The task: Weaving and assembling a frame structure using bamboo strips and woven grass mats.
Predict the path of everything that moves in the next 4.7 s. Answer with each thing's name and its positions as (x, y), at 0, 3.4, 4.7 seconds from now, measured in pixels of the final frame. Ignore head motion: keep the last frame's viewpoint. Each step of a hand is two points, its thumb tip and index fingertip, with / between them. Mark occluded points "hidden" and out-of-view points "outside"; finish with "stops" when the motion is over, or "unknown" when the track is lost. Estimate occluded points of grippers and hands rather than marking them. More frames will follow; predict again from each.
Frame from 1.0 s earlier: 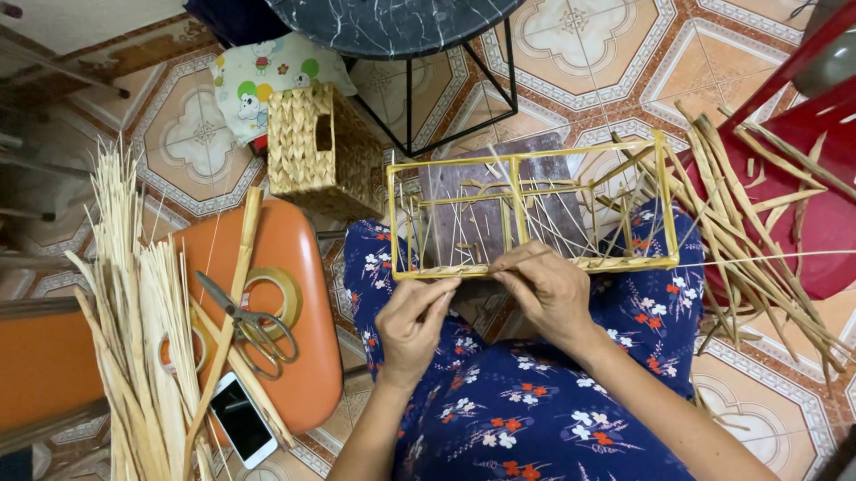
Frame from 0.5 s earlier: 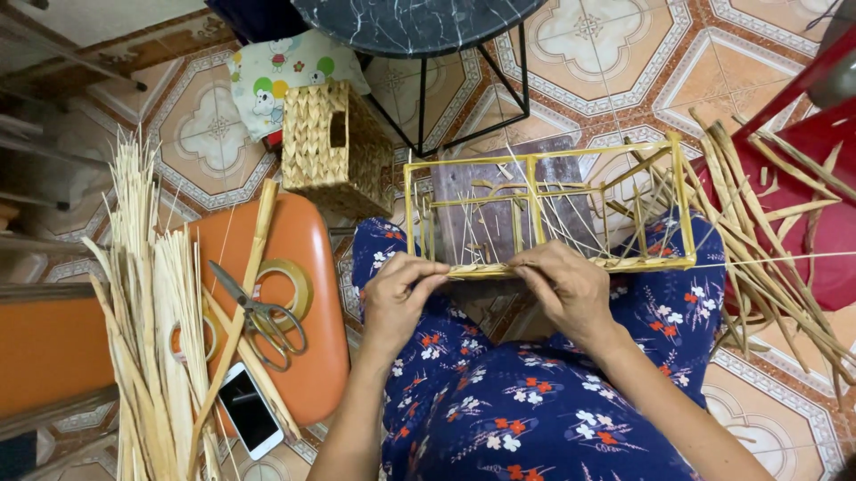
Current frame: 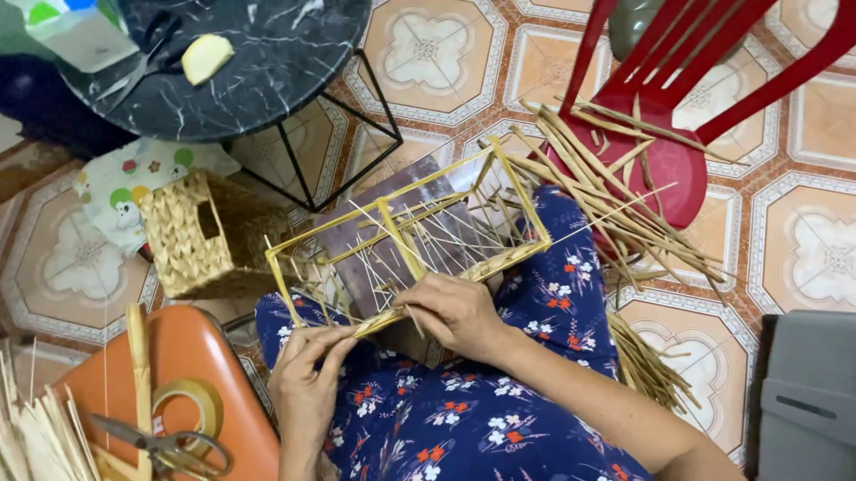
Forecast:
yellow wire basket frame with woven sides: (408, 243) (398, 261) (398, 261)
long dried reed stalk: (140, 394) outside outside
left hand: (352, 342)/(349, 329) outside (162, 440)/(143, 437)
right hand: (410, 308)/(400, 298) (584, 215)/(583, 236) (440, 355)/(418, 349)

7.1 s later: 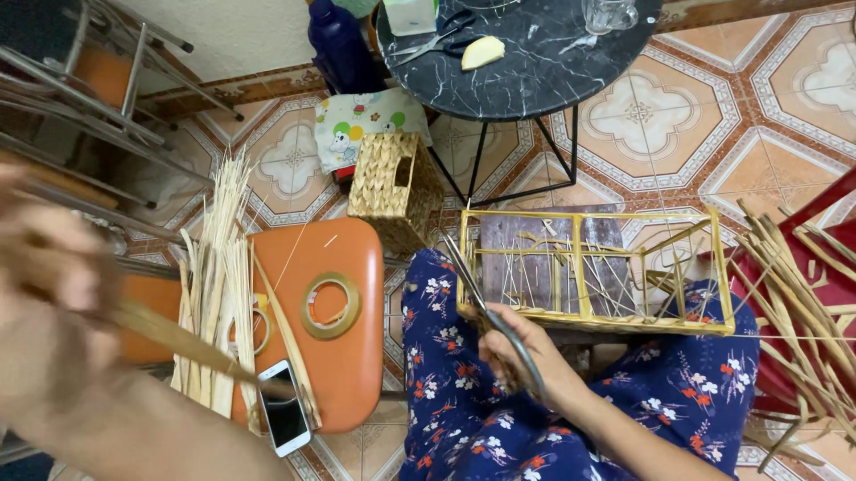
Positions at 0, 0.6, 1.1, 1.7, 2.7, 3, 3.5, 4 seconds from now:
large metal scissors: (492, 321) (447, 349) (307, 331) (308, 323) stops
long dried reed stalk: (147, 325) (433, 274) (280, 276) (274, 280) (556, 314) (556, 303) (565, 305) (551, 292)
left hand: (96, 203)/(136, 211) (442, 296)/(450, 298) (286, 293)/(275, 305) (293, 289)/(284, 295) (568, 329)/(553, 304) (561, 321)/(550, 304) (566, 314)/(553, 310) (550, 296)/(544, 290)
right hand: (488, 334)/(473, 308) (462, 376)/(457, 301) (506, 367)/(492, 340) (514, 360)/(499, 337) (572, 325)/(573, 303) (569, 317)/(566, 298) (568, 300)/(565, 292) (563, 305)/(559, 282)

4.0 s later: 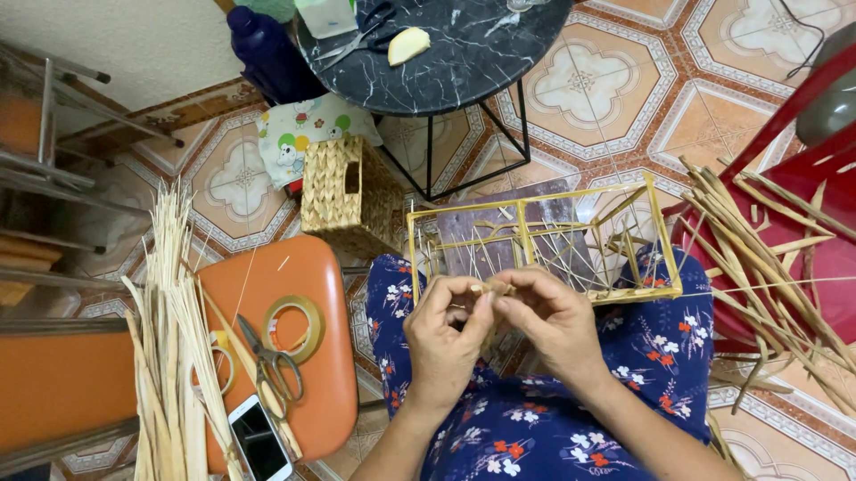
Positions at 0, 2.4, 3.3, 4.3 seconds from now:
large metal scissors: (267, 359) (267, 359) (267, 359) (379, 361)
long dried reed stalk: (491, 291) (467, 425) (308, 365) (357, 382)
left hand: (489, 296)/(482, 291) outside/(426, 421) (332, 388)/(341, 384) (379, 401)/(390, 392)
right hand: (505, 302)/(498, 281) (572, 360)/(548, 348) (533, 313)/(514, 305) (440, 409)/(421, 364)

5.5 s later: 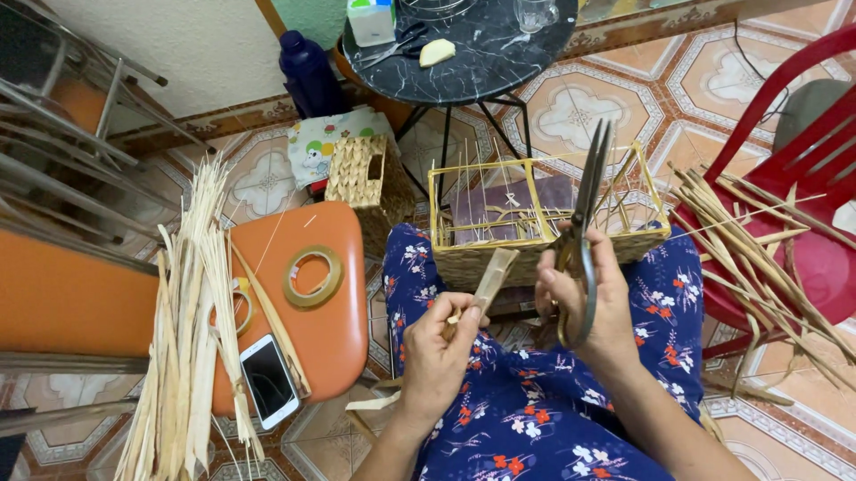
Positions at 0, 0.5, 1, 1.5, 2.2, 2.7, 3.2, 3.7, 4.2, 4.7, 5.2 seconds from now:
large metal scissors: (580, 240) (577, 252) (609, 239) (529, 315) (534, 315) (637, 299) (664, 307) (651, 310) (649, 320) (643, 320) (628, 322)
long dried reed stalk: (484, 291) (522, 300) (518, 307) (485, 275) (499, 274) (500, 296) (526, 316) (524, 318) stops
left hand: (477, 309)/(480, 307) (506, 318)/(502, 323) (517, 324)/(513, 332) (498, 285)/(492, 291) (512, 285)/(509, 292) (496, 304)/(503, 303) (510, 325)/(515, 324) (508, 327)/(512, 330) (510, 332)/(513, 337) (514, 329)/(514, 337) (520, 328)/(518, 336)
right hand: (541, 278)/(561, 230) (532, 284)/(552, 243) (560, 266)/(579, 228) (510, 351)/(525, 293) (514, 353)/(521, 301) (632, 351)/(612, 276) (690, 369)/(630, 287) (689, 372)/(621, 295) (687, 380)/(621, 302) (662, 379)/(614, 302) (649, 379)/(602, 308)

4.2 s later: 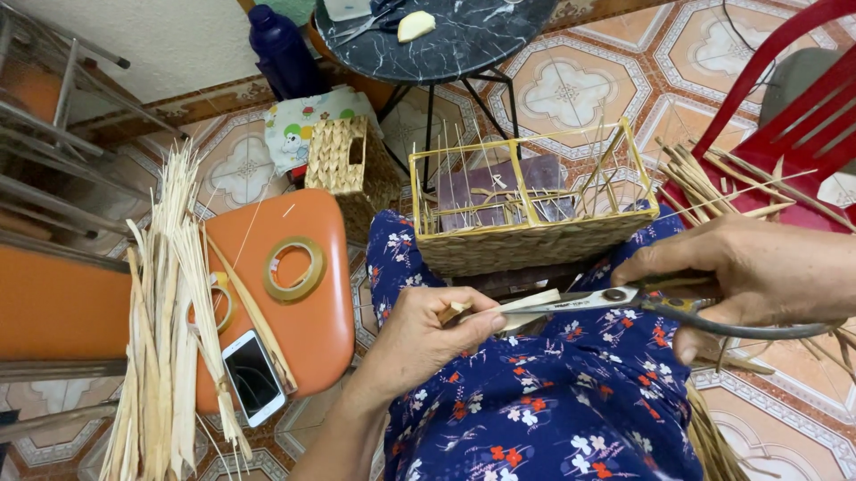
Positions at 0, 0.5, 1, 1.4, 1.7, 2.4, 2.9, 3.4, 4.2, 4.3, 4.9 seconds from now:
large metal scissors: (642, 302) (636, 303) (618, 305) (628, 291) (566, 283) (525, 276) hidden hidden (611, 231) (639, 217) (555, 302)
long dried reed stalk: (515, 309) (516, 307) (512, 310) (488, 268) (499, 268) (494, 289) (576, 285) (307, 335) (550, 305) (551, 304) (517, 258)
left hand: (499, 319)/(503, 324) (503, 315)/(503, 323) (510, 314)/(507, 322) (491, 280)/(495, 283) (501, 274)/(503, 276) (501, 291)/(507, 272) (373, 281)/(373, 288) (217, 263)/(219, 252) (559, 304)/(553, 305) (552, 303)/(548, 305) (519, 261)/(517, 260)
right hand: (681, 361)/(613, 282) (655, 361)/(605, 282) (642, 361)/(594, 289) (622, 336)/(602, 265) (550, 325)/(552, 271) (502, 299)/(517, 245) unknown

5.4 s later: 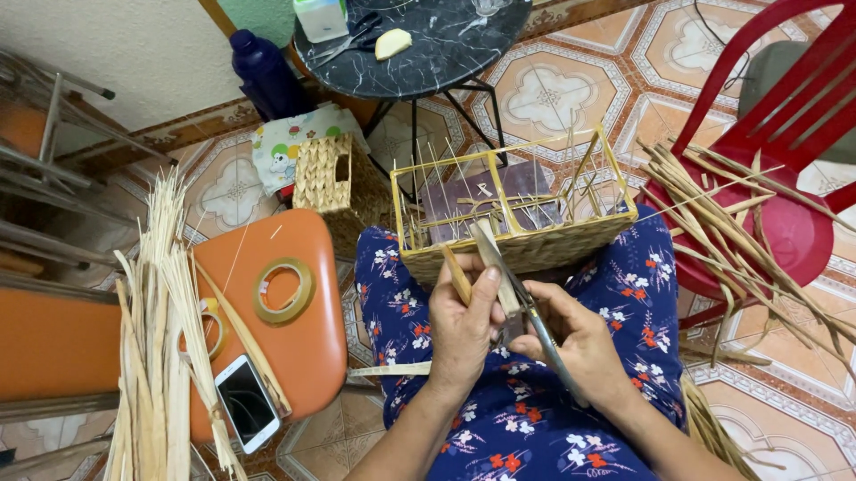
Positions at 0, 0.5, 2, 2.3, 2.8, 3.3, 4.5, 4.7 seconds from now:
large metal scissors: (526, 307) (535, 308) (643, 300) (642, 304) (635, 304) (583, 320) (518, 323) (537, 325)
long dried reed stalk: (491, 271) (498, 279) (489, 317) (482, 319) (497, 319) (473, 286) (482, 291) (487, 288)
left hand: (492, 270)/(491, 271) (498, 276)/(496, 277) (489, 323)/(493, 322) (488, 320)/(495, 321) (493, 321)/(498, 323) (473, 285)/(479, 278) (479, 291)/(481, 285) (483, 289)/(484, 286)
right hand: (512, 346)/(514, 290) (518, 343)/(518, 291) (668, 353)/(606, 289) (676, 350)/(606, 284) (669, 358)/(607, 292) (573, 373)/(562, 296) (510, 373)/(525, 307) (521, 362)/(530, 301)

